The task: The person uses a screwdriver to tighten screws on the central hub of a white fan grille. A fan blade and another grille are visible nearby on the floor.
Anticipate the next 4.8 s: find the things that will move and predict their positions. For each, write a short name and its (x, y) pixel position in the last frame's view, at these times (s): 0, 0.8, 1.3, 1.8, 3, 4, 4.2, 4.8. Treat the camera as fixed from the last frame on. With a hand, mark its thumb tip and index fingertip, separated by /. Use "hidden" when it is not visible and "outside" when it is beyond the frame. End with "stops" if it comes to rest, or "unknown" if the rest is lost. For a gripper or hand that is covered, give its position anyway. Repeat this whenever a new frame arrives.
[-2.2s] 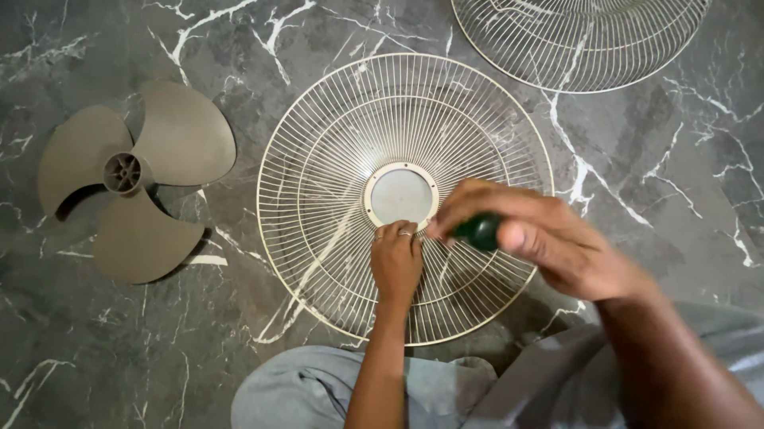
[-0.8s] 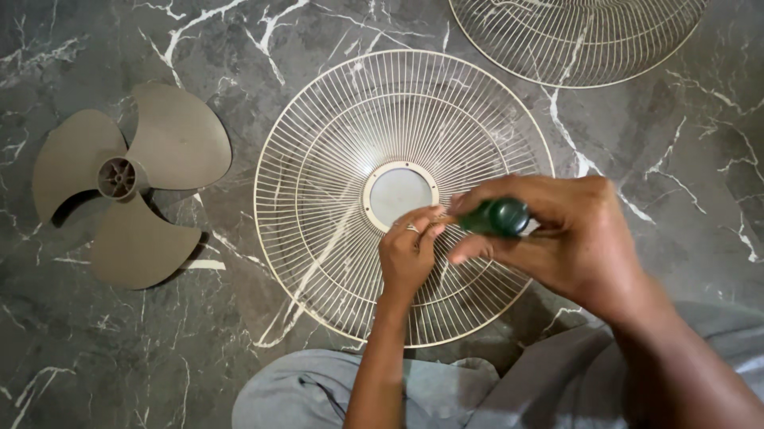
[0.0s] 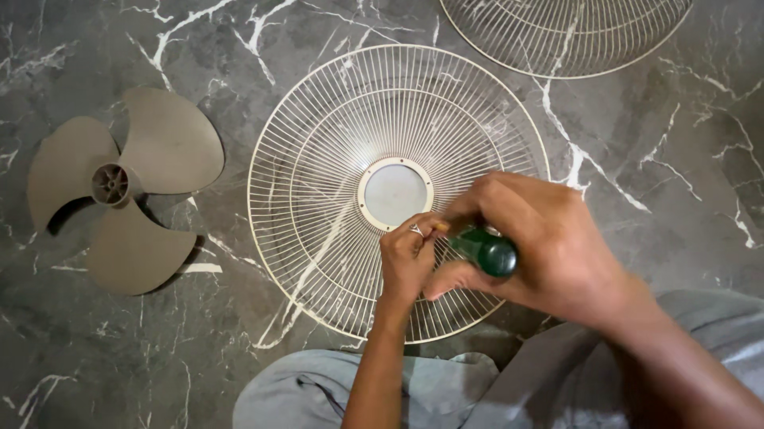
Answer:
green-handled screwdriver: (468, 244) (456, 232) (456, 234) (448, 241) (457, 246) (484, 223) (455, 260) (488, 195)
left hand: (435, 228)/(441, 219) (425, 232)/(427, 215) (436, 237)/(435, 220) (426, 239)/(430, 214) (432, 236)/(439, 221) (435, 238)/(439, 211) (429, 237)/(431, 223) (396, 226)/(394, 211)
right hand: (441, 283)/(454, 218) (445, 256)/(449, 209) (443, 255)/(463, 216) (449, 247)/(461, 227) (423, 280)/(442, 220) (433, 238)/(476, 202) (434, 322)/(428, 254) (444, 190)/(496, 172)

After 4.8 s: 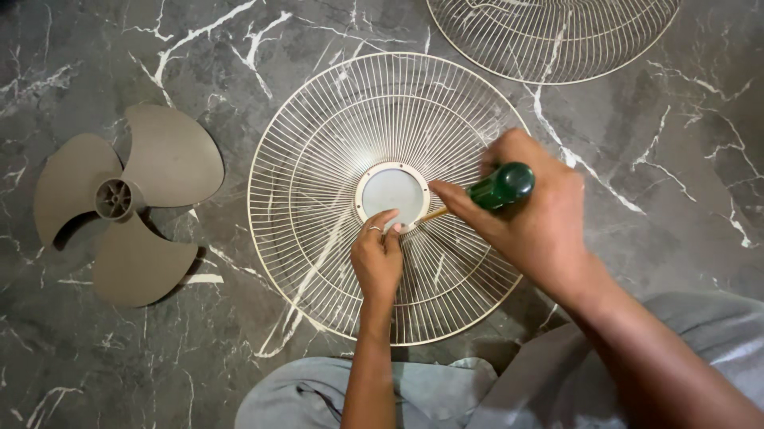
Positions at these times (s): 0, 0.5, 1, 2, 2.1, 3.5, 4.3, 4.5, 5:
green-handled screwdriver: (482, 195) (461, 246) (491, 191) (496, 179) (494, 182) (494, 181) (466, 197) stops
left hand: (396, 228)/(393, 213) (415, 241)/(412, 227) (417, 236)/(410, 223) (417, 231)/(417, 225) (417, 232)/(416, 224) (413, 228)/(410, 221) stops
right hand: (438, 192)/(489, 172) (451, 251)/(435, 242) (456, 183)/(491, 199) (466, 192)/(489, 166) (467, 194)/(487, 168) (471, 199)/(478, 180) (444, 211)/(453, 193) stops

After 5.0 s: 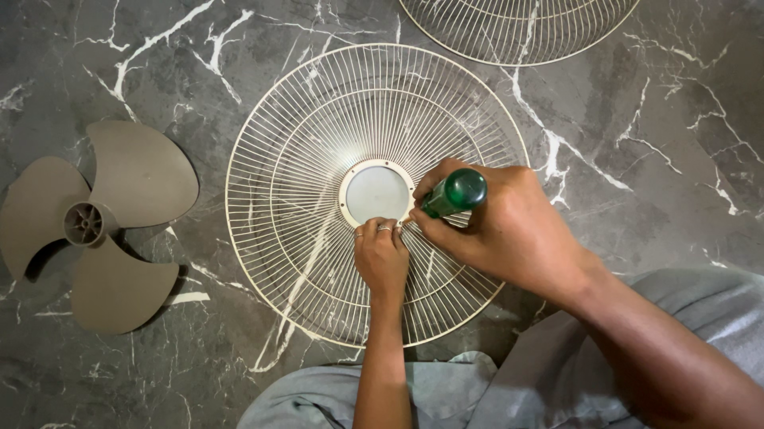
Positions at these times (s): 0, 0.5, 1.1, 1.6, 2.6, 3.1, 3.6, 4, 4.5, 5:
green-handled screwdriver: (442, 200) (443, 201) (444, 200) (444, 200) (443, 199) (435, 227) (425, 231) (418, 233) hidden hidden
left hand: (397, 228)/(394, 223) (397, 228)/(393, 224) (397, 228)/(394, 223) (397, 228)/(394, 223) (396, 227)/(393, 224) (395, 228)/(392, 220) (465, 226)/(466, 201) (480, 217)/(468, 169) (522, 188)/(458, 136) (533, 200)/(454, 162)
right hand: (420, 216)/(427, 196) (422, 217)/(429, 196) (422, 215)/(427, 196) (422, 216)/(429, 196) (421, 216)/(428, 196) (407, 236)/(432, 222) (401, 226)/(416, 220) (423, 234)/(422, 222) (431, 219)/(435, 216) (421, 227)/(420, 210)

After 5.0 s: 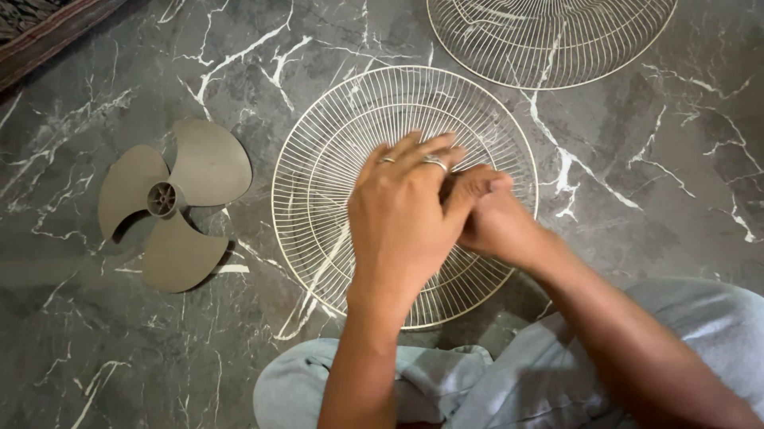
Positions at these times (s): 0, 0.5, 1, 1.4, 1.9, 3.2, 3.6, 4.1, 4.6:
left hand: (499, 178)/(455, 154) (510, 185)/(443, 140) (504, 175)/(454, 145) (492, 157)/(445, 139) (461, 140)/(425, 128) (415, 209)/(421, 200) (405, 213)/(413, 201) (408, 217)/(420, 200) (409, 222)/(415, 219)
right hand: (440, 220)/(439, 204) (435, 237)/(432, 214) (454, 225)/(446, 206) (445, 217)/(426, 187) (434, 221)/(425, 198) (406, 200)/(414, 182) (423, 206)/(396, 176) (404, 213)/(406, 166) (400, 216)/(416, 176)

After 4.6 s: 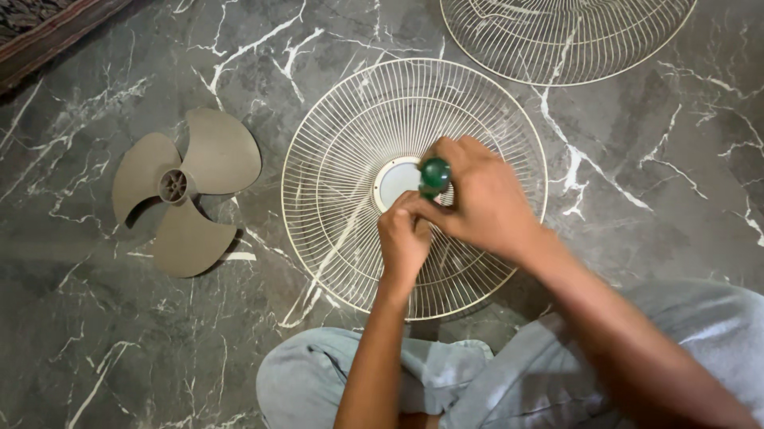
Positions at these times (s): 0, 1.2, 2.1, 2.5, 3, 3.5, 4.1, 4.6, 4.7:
green-handled screwdriver: (431, 185) (547, 103) (525, 110) (518, 113) (515, 121) (470, 152) (463, 169) stops
left hand: (418, 215)/(424, 212) (412, 228)/(414, 223) (415, 233)/(402, 218) (441, 219)/(439, 216) (437, 217)/(433, 214) (416, 278)/(404, 257) (422, 264)/(415, 250) (425, 264)/(419, 254) (425, 264)/(420, 255)
right hand: (410, 207)/(428, 167) (508, 103)/(533, 93) (488, 112)/(506, 101) (482, 117)/(499, 108) (480, 129)/(496, 115) (447, 166)/(457, 154) (439, 185)/(451, 167) stops

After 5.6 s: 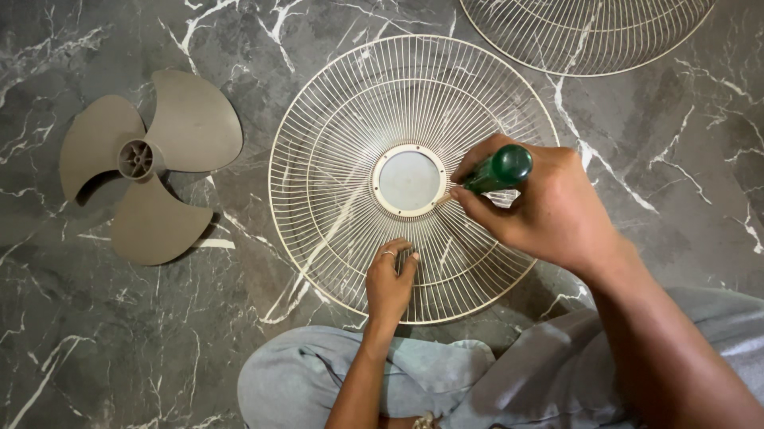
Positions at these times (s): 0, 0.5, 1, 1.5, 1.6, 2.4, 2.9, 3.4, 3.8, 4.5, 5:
green-handled screwdriver: (482, 179) (478, 178) (477, 179) (477, 179) (478, 179) (480, 177) (482, 177) (482, 178) (481, 176) (480, 202) (494, 209)
left hand: (415, 255)/(409, 246) (415, 256)/(409, 246) (415, 256)/(409, 246) (415, 256)/(411, 246) (416, 256)/(410, 246) (415, 256)/(409, 246) (416, 256)/(410, 246) (415, 255)/(409, 245) (410, 245)/(403, 231) (436, 206)/(443, 203) (443, 206)/(455, 194)
right hand: (457, 193)/(466, 174) (454, 193)/(466, 174) (453, 194)/(462, 175) (453, 193)/(463, 177) (455, 193)/(464, 175) (455, 192)/(466, 173) (456, 190)/(465, 172) (447, 202)/(479, 174) (438, 172)/(492, 177) (481, 223)/(476, 179) (487, 222)/(482, 198)

